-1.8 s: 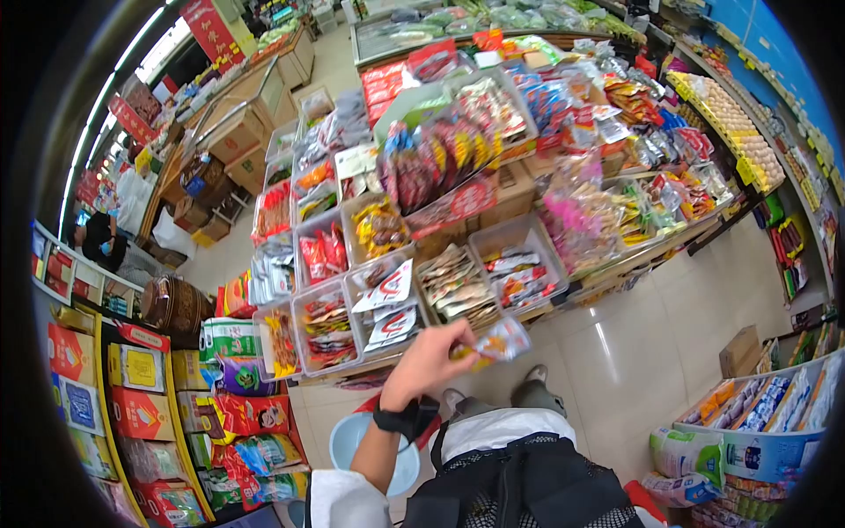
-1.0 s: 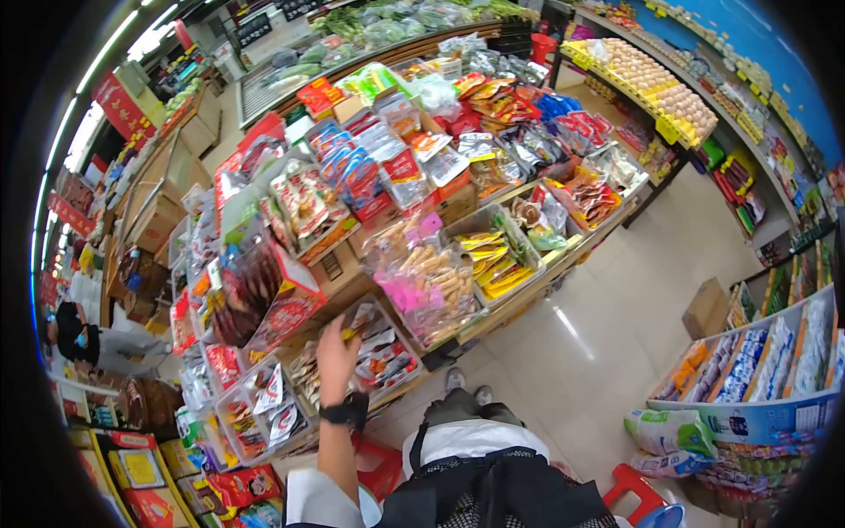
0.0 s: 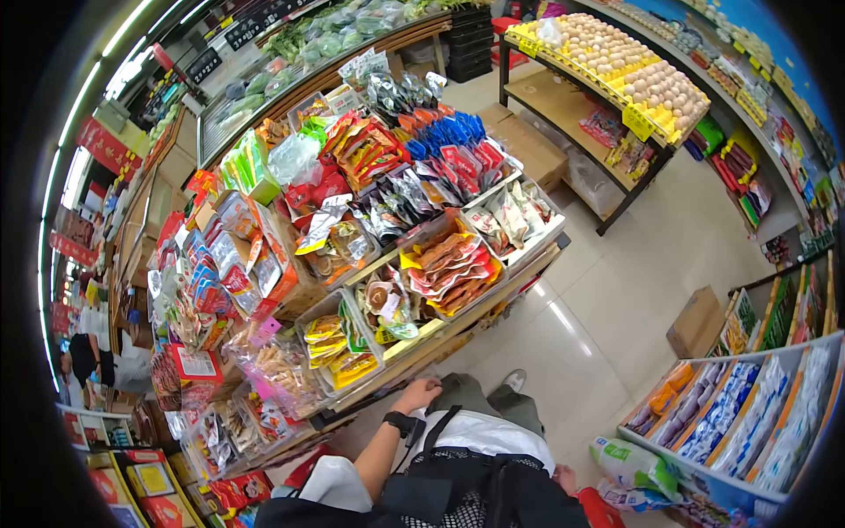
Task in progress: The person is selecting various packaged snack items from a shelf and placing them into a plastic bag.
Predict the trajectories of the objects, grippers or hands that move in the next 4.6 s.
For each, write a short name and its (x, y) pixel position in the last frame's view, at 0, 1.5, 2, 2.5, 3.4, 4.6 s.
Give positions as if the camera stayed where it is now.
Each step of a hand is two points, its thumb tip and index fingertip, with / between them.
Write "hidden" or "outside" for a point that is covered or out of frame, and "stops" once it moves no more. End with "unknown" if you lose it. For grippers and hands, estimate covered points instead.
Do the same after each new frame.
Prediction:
left hand: (438, 391)/(437, 387) (551, 342)/(551, 342) (563, 346)/(560, 349) (501, 304)/(467, 312) (499, 300)/(484, 309) (495, 305)/(477, 310)
right hand: (557, 466)/(553, 467) (564, 235)/(561, 233) (563, 235)/(552, 229) (565, 236)/(533, 196) stops

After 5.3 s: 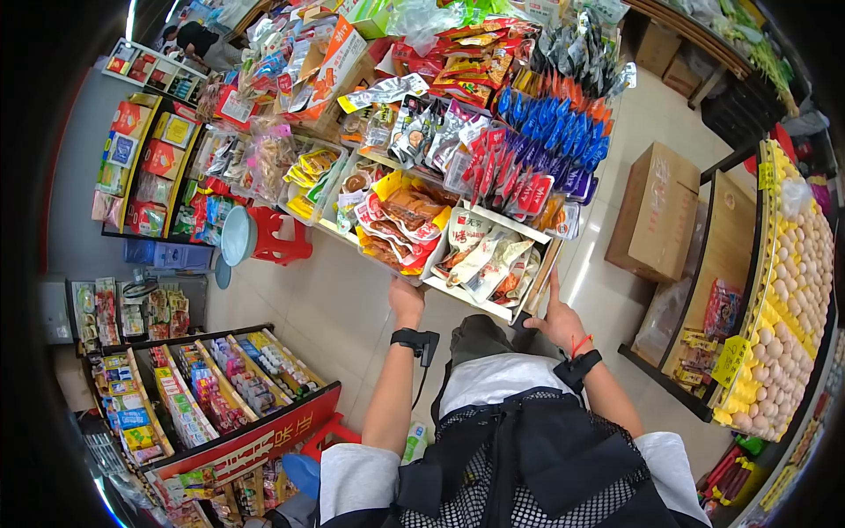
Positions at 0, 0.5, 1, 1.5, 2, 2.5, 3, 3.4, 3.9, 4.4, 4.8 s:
left hand: (425, 284)/(411, 270) (425, 287)/(419, 279) (427, 292)/(414, 273) (379, 391)/(383, 388) (365, 371)/(371, 371) (366, 345)/(370, 345) (344, 293)/(348, 295) (328, 264)/(337, 265) (325, 268)/(330, 270) unknown
right hand: (528, 326)/(560, 268) (528, 326)/(560, 270) (535, 320)/(558, 273) (545, 317)/(553, 297) (456, 283)/(507, 272) (464, 262)/(523, 242) (462, 246)/(513, 252) (461, 246)/(511, 250) (464, 242)/(513, 242) (466, 238)/(526, 243) (494, 245)/(523, 252)

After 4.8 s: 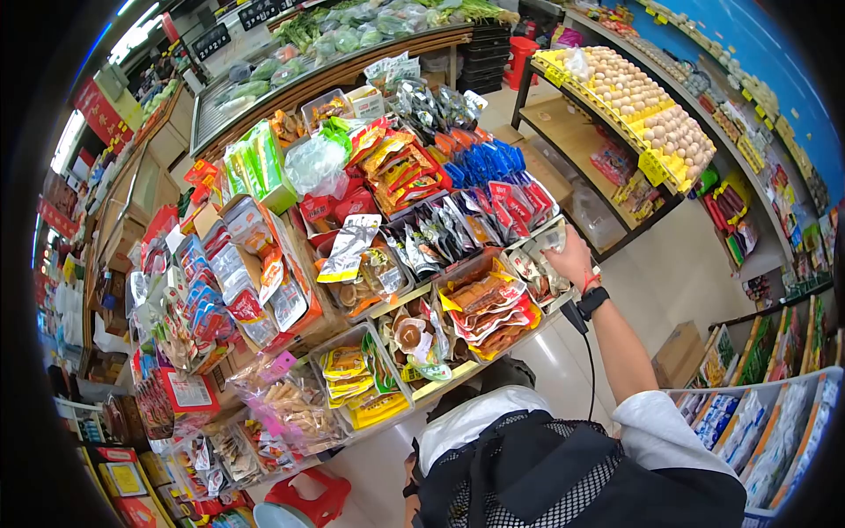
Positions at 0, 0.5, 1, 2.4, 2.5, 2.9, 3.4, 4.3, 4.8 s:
bunch of cream snack pouches: (547, 251) (560, 240) (577, 232) (578, 244) (563, 269) (433, 426) (316, 498) outside outside
right hand: (548, 248)/(563, 233) (561, 246)/(574, 229) (576, 235)/(585, 218) (593, 241)/(587, 201) (579, 270)/(571, 222) (441, 448)/(422, 377) (312, 516)/(284, 467) outside outside

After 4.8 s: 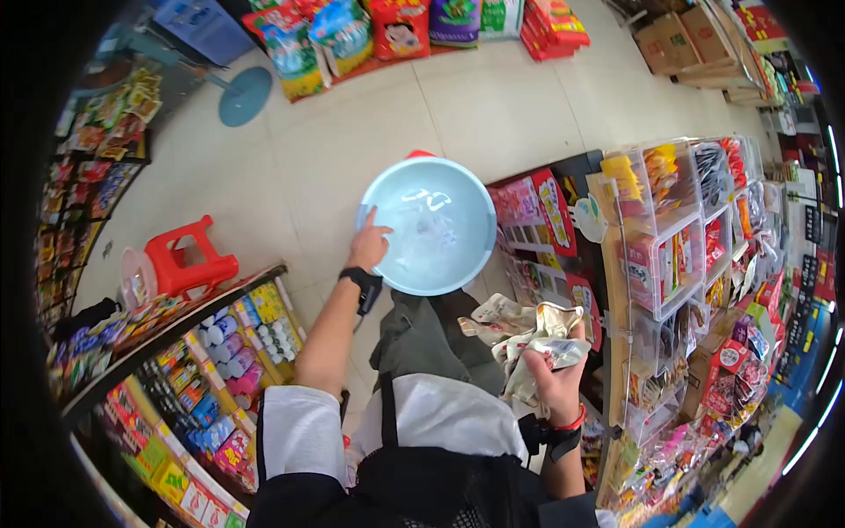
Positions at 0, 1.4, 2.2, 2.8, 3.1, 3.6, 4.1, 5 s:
bunch of cream snack pouches: (531, 338) (448, 289) (417, 302) (420, 291) (419, 293) (442, 273) (446, 259) (442, 266)
clear plastic bag: (426, 240) (422, 273) (405, 259) (409, 262) (398, 272) (413, 255) (416, 258) (425, 265)
left hand: (383, 244)/(388, 235) (440, 299)/(435, 297) (457, 293)/(455, 288) (446, 267)/(445, 265) (436, 262)/(440, 266) (438, 243)/(442, 243) (435, 238)/(440, 242) (429, 243)/(435, 248)
right hand: (527, 354)/(552, 320) (445, 287)/(465, 272) (417, 268)/(419, 260) (436, 271)/(452, 272) (438, 269)/(429, 274) (462, 253)/(447, 254) (463, 274)/(463, 266) (473, 312)/(484, 297)

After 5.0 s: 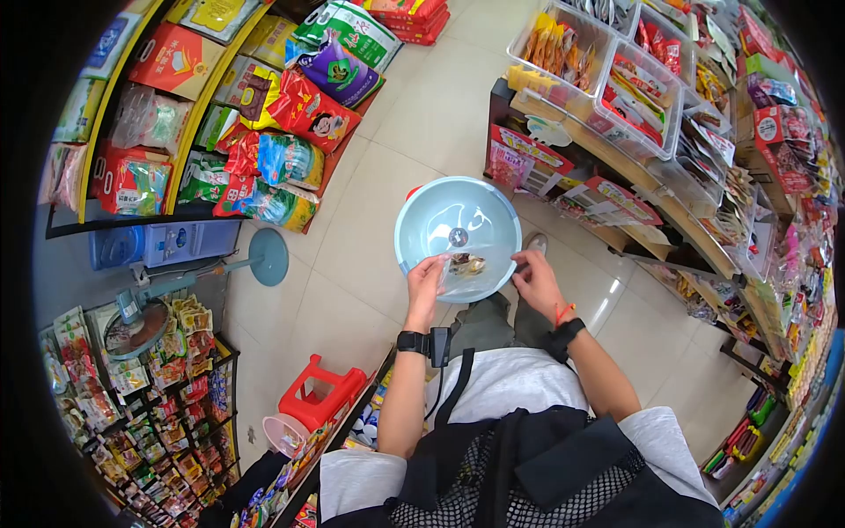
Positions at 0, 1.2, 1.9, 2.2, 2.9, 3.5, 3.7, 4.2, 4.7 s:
bunch of cream snack pouches: (465, 265) (688, 390) (801, 392) hidden hidden hidden hidden hidden hidden
clear plastic bag: (473, 269) (665, 377) (781, 393) (821, 384) hidden hidden hidden (835, 316) (830, 322)
left hand: (441, 258)/(450, 257) (673, 352)/(672, 354) (787, 382)/(789, 375) unknown
right hand: (519, 278)/(518, 261) (621, 440)/(616, 437) (732, 434)/(732, 429) (782, 424)/(785, 420) (797, 344)/(803, 338) (794, 339)/(797, 326) (794, 336)/(798, 327) (806, 344)/(808, 334) (813, 347)/(813, 335)

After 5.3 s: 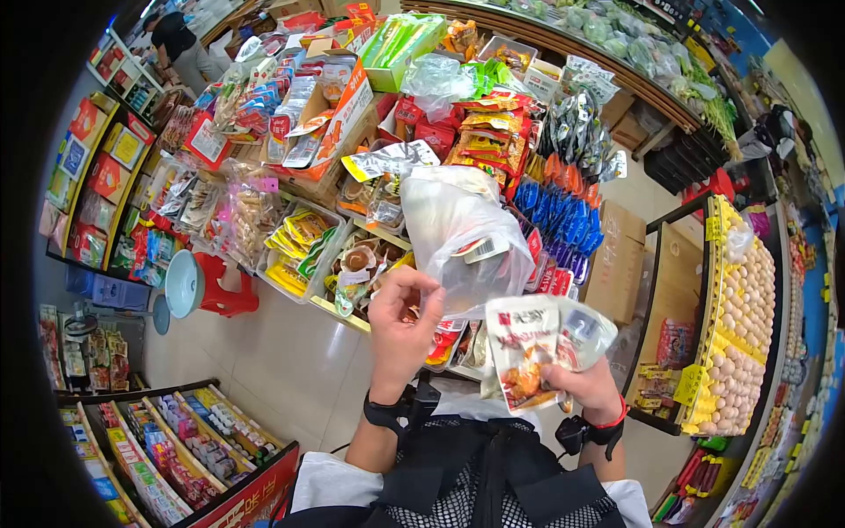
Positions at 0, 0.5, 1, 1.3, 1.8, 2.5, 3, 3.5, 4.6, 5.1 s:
clear plastic bag: (465, 240) (445, 230) (434, 224) (443, 242) (446, 250) (440, 262) (435, 270) stops
bunch of white snack pouches with food pictures: (541, 348) (453, 276) (439, 265) (435, 242) (432, 267) stops
bunch of white and red snack pouches: hidden (457, 353) (457, 353) (457, 353) (457, 353) (457, 353) (457, 353) (457, 353) (492, 372) (494, 384)
left hand: (440, 292)/(432, 287) (432, 320)/(436, 313) (407, 279)/(409, 271) (382, 281)/(378, 273) (381, 274)/(372, 262) (407, 326)/(412, 308) (327, 299)/(347, 303) (366, 349)/(375, 354) (430, 383)/(449, 360) (465, 371)/(480, 347)
right hand: (541, 366)/(546, 317) (452, 276)/(448, 261) (437, 237)/(438, 226) (444, 224)/(444, 205) (515, 313)/(511, 303) (459, 336)/(488, 306) (463, 337)/(478, 326) (464, 330)/(492, 319) (496, 336)/(504, 322) (507, 343)/(506, 325)

